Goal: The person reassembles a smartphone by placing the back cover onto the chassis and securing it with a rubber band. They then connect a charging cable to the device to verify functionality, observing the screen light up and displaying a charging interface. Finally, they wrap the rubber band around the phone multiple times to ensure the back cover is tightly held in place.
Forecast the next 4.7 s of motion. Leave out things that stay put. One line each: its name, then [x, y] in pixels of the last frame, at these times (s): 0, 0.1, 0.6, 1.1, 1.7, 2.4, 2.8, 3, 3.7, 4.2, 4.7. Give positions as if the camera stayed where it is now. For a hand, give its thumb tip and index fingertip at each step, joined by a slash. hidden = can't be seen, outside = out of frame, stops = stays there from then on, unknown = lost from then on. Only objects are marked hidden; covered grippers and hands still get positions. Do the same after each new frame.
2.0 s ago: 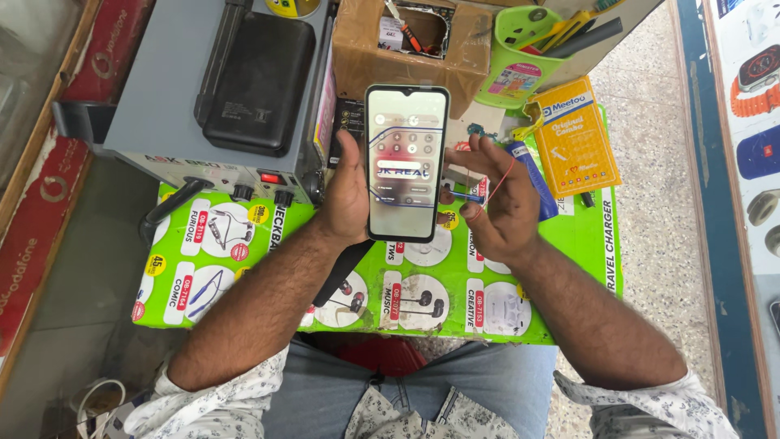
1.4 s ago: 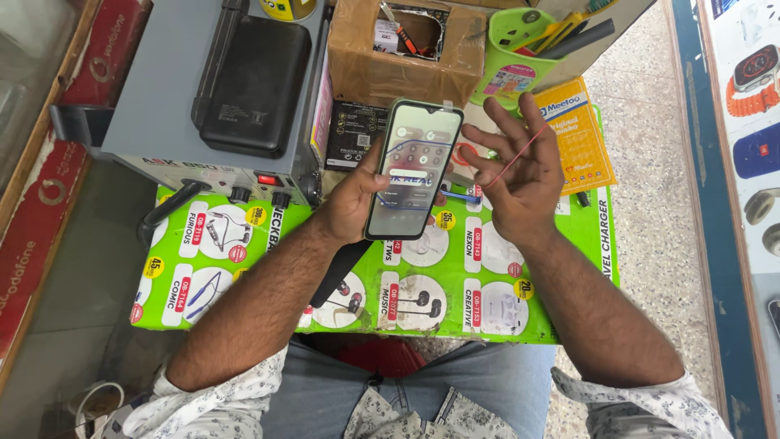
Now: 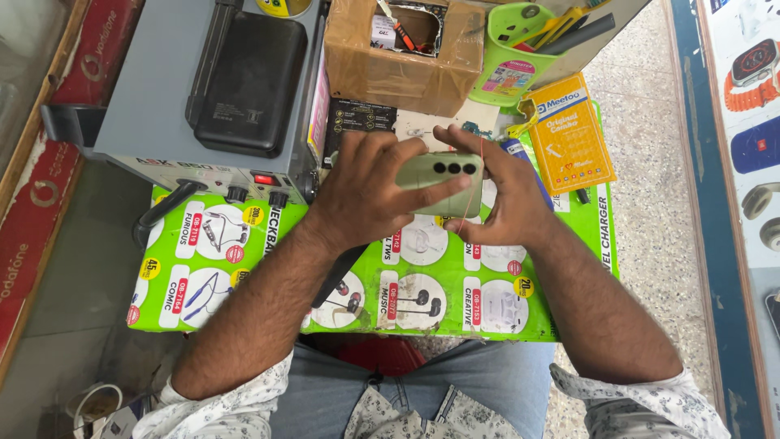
light green smartphone: [417, 183] [416, 183] [387, 127] [420, 145] [406, 134] [412, 146] [422, 188] [423, 196] [434, 216] [416, 154] [394, 131]
red rubber band: [477, 174] [477, 168] [443, 175] [453, 234] [489, 216] [476, 192] [474, 183] [468, 201] [476, 233] [447, 145] [407, 112]
left hand: [428, 192]/[469, 181] [431, 189]/[474, 189] [405, 165]/[391, 96] [425, 194]/[423, 110] [418, 174]/[406, 102] [419, 179]/[435, 125] [434, 199]/[471, 195] [435, 211]/[473, 200] [430, 235]/[468, 219] [419, 189]/[426, 125] [419, 168]/[381, 101]
right hand: [450, 224]/[458, 128] [451, 225]/[453, 134] [487, 262]/[470, 235] [460, 338]/[438, 329] [459, 281]/[530, 182] [467, 236]/[537, 143] [467, 199]/[460, 159] [490, 191]/[486, 176] [531, 221]/[493, 190] [453, 196]/[487, 163] [482, 154]/[487, 143]

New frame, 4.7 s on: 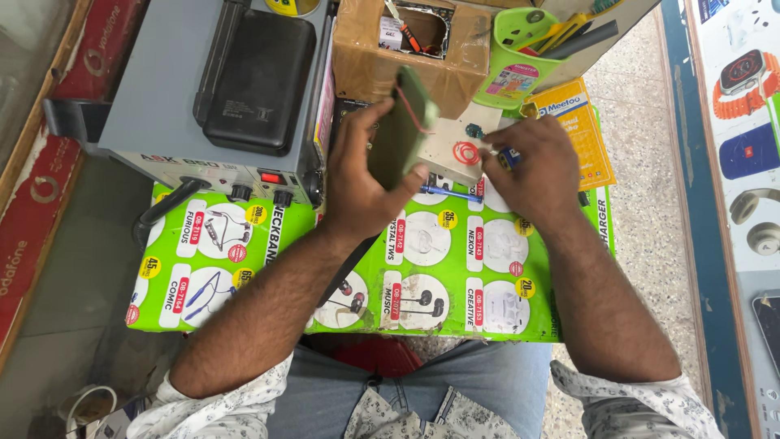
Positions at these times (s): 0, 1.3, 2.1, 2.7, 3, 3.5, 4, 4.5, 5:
light green smartphone: [399, 132] [425, 190] [412, 198] [417, 162] [424, 145] [438, 179] [457, 194] [409, 112] [470, 158]
red rubber band: [412, 112] [453, 156] [439, 165] [461, 156] [475, 137] [493, 187] [510, 202] [436, 90] [500, 136]
red rubber band: [467, 152] [486, 154] [553, 163] [510, 162] [521, 151] [466, 159] [444, 187] [410, 156] [474, 254]
left hand: [423, 169]/[386, 101] [414, 213]/[452, 158] [390, 220]/[459, 175] [420, 200]/[430, 120] [412, 181]/[421, 105] [436, 190]/[445, 186] [437, 200]/[436, 191] [422, 167]/[378, 110] [471, 215]/[443, 159]
right hand: [485, 154]/[489, 144] [475, 159]/[475, 163] [556, 172]/[578, 111] [478, 171]/[499, 103] [479, 157]/[516, 81] [461, 208]/[465, 119] [585, 181]/[453, 185] [498, 315]/[495, 277] [445, 325]/[451, 316]

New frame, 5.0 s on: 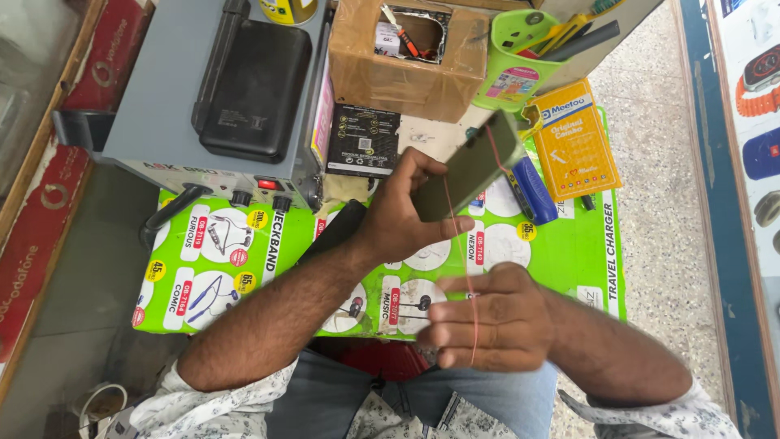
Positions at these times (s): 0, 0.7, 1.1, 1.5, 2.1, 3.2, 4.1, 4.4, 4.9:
light green smartphone: [467, 171] [452, 182] [425, 212] [428, 228] [457, 189] [458, 171] [451, 165] [441, 180] [380, 173]
red rubber band: [496, 149] [468, 161] [469, 154] [470, 148] [471, 140] [482, 126] [479, 118] [463, 134] [384, 111]
red rubber band: [464, 268] [482, 195] [447, 217] [441, 220] [443, 199] [448, 184] [444, 177] [442, 193] [387, 174]
left hand: [468, 227]/[441, 171] [445, 201]/[412, 153] [430, 237]/[429, 226] [428, 257]/[427, 246] [405, 214]/[388, 200] [423, 190]/[427, 144] [416, 177]/[409, 159] [425, 176]/[416, 149] [380, 176]/[404, 124]
right hand: [440, 338]/[443, 330] [465, 196]/[532, 119] [448, 249]/[434, 186] [444, 264]/[431, 212] [476, 183]/[477, 144] [476, 167]/[519, 107] [487, 196]/[522, 103] [471, 190]/[508, 112] [472, 170]/[473, 167]

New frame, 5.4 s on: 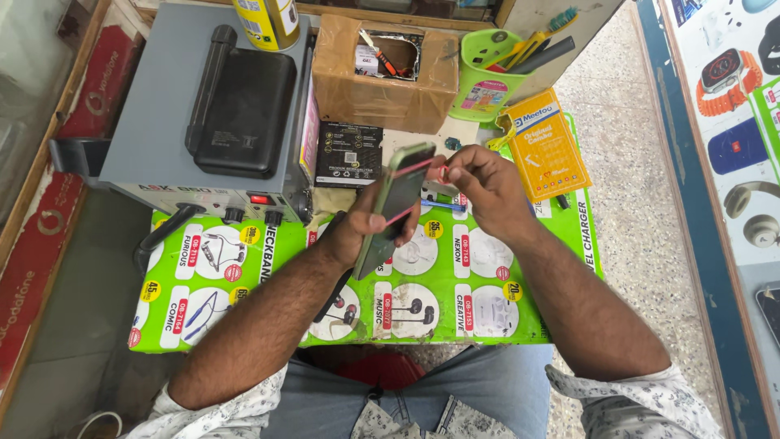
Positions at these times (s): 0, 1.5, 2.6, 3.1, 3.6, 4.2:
light green smartphone: [394, 210] [379, 195] [353, 178] [438, 162] [395, 176] [379, 151]
red rubber band: [412, 167] [376, 142] [321, 137] [375, 147] hidden hidden
red rubber band: [399, 216] [380, 203] [363, 182] [435, 163] [389, 199] [369, 178]
red rubber band: [441, 172] [473, 178] [447, 208] [469, 184] [489, 161] [421, 177]
left hand: [382, 220]/[424, 180] [346, 190]/[413, 136] [340, 179]/[364, 122] [434, 211]/[380, 162] [403, 199]/[406, 135] [393, 194]/[387, 120]
right hand: [454, 171]/[454, 175] [445, 208]/[456, 151] [395, 258]/[414, 213] [503, 155]/[512, 141] [477, 175]/[499, 107] [465, 251]/[457, 232]

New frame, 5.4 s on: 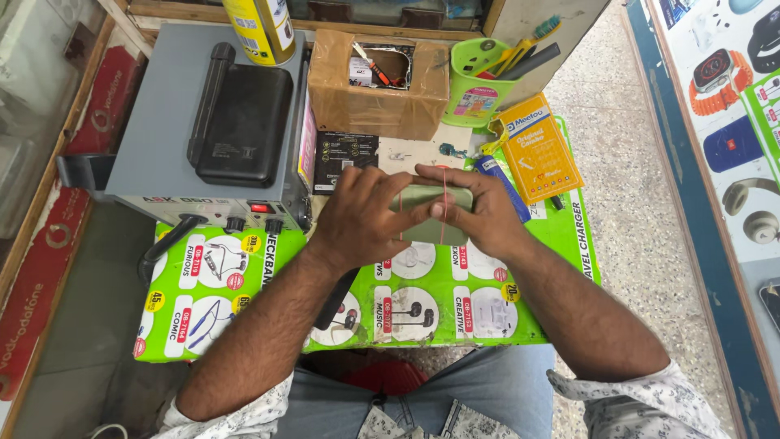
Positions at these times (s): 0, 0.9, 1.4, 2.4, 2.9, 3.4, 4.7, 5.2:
light green smartphone: [408, 212] [408, 226] [395, 213] [390, 203] [368, 175] [367, 170] [352, 197] [353, 182]
red rubber band: hidden hidden hidden hidden hidden [369, 149] [346, 162] [328, 141]
red rubber band: [401, 213] [394, 235] [380, 222] [377, 213] [352, 189] hidden [360, 207] [382, 212]
red rubber band: [444, 205] [433, 227] [419, 212] [413, 201] [375, 168] hidden [365, 258] [389, 235]
red rubber band: hidden hidden hidden hidden [429, 154] [433, 167] [499, 197] [467, 184]
left hand: [408, 234]/[442, 203] [407, 250]/[406, 192] [403, 235]/[383, 177] [403, 230]/[378, 168] [382, 203]/[338, 142] [380, 221]/[382, 146] [341, 229]/[396, 179] [349, 177]/[375, 139]
right hand: [433, 207]/[424, 172] [392, 76]/[387, 77] [396, 75]/[399, 76] [380, 83]/[375, 71] [443, 158]/[434, 150] [436, 170]/[438, 161] [523, 200]/[525, 197] [457, 209]/[475, 132]

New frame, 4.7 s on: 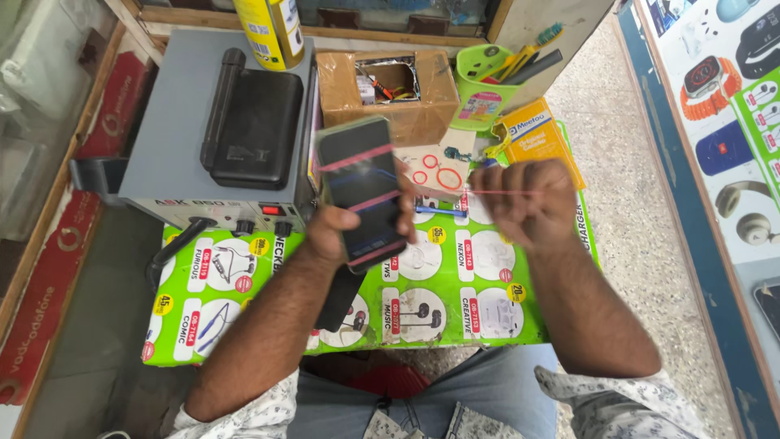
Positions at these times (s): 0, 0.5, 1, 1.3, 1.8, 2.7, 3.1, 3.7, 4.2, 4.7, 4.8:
light green smartphone: [363, 193] [363, 178] [410, 203] [424, 224] [381, 186] [392, 205] [371, 219] [389, 220] [405, 236] [420, 247] [440, 218]
red rubber band: [357, 159] [338, 138] [408, 172] [430, 197] [371, 153] [397, 173] [376, 191] [398, 187] [453, 213] [459, 243] [484, 210]
red rubber band: [370, 202] [391, 208] [408, 212] [402, 206] [392, 194] [397, 211] [371, 234] [396, 233] [408, 238] [419, 256] [443, 222]
red rubber band: [375, 252] [397, 230] [412, 256] [412, 276] [404, 242] [384, 257] [355, 277] [374, 279] [359, 258] [378, 279] [396, 238]
red rubber band: [506, 191] [473, 180] [436, 210] [443, 213] [405, 180] [410, 203] [392, 223] [410, 226] [414, 252] [428, 264] [451, 234]
red rubber band: [419, 177] [419, 177] [419, 177] [419, 177] [419, 177] [432, 162] [567, 133] [506, 186] [427, 204] [421, 230] [435, 206]
left hand: [353, 223]/[405, 175] [360, 173]/[383, 136] [416, 207]/[423, 189] [430, 231]/[437, 213] [388, 184]/[393, 165] [392, 226]/[415, 178] [358, 250]/[420, 205] [383, 234]/[421, 206] [399, 197]/[413, 185] [424, 249]/[398, 218] [399, 219]/[365, 213]
right hand: [529, 194]/[531, 192] [465, 204]/[481, 129] [421, 220]/[429, 147] [434, 218]/[443, 148] [449, 159]/[453, 147] [441, 174]/[442, 172] [570, 116]/[556, 103] [461, 215]/[494, 136] [446, 230]/[431, 191] [454, 233]/[438, 205] [483, 209]/[473, 187]

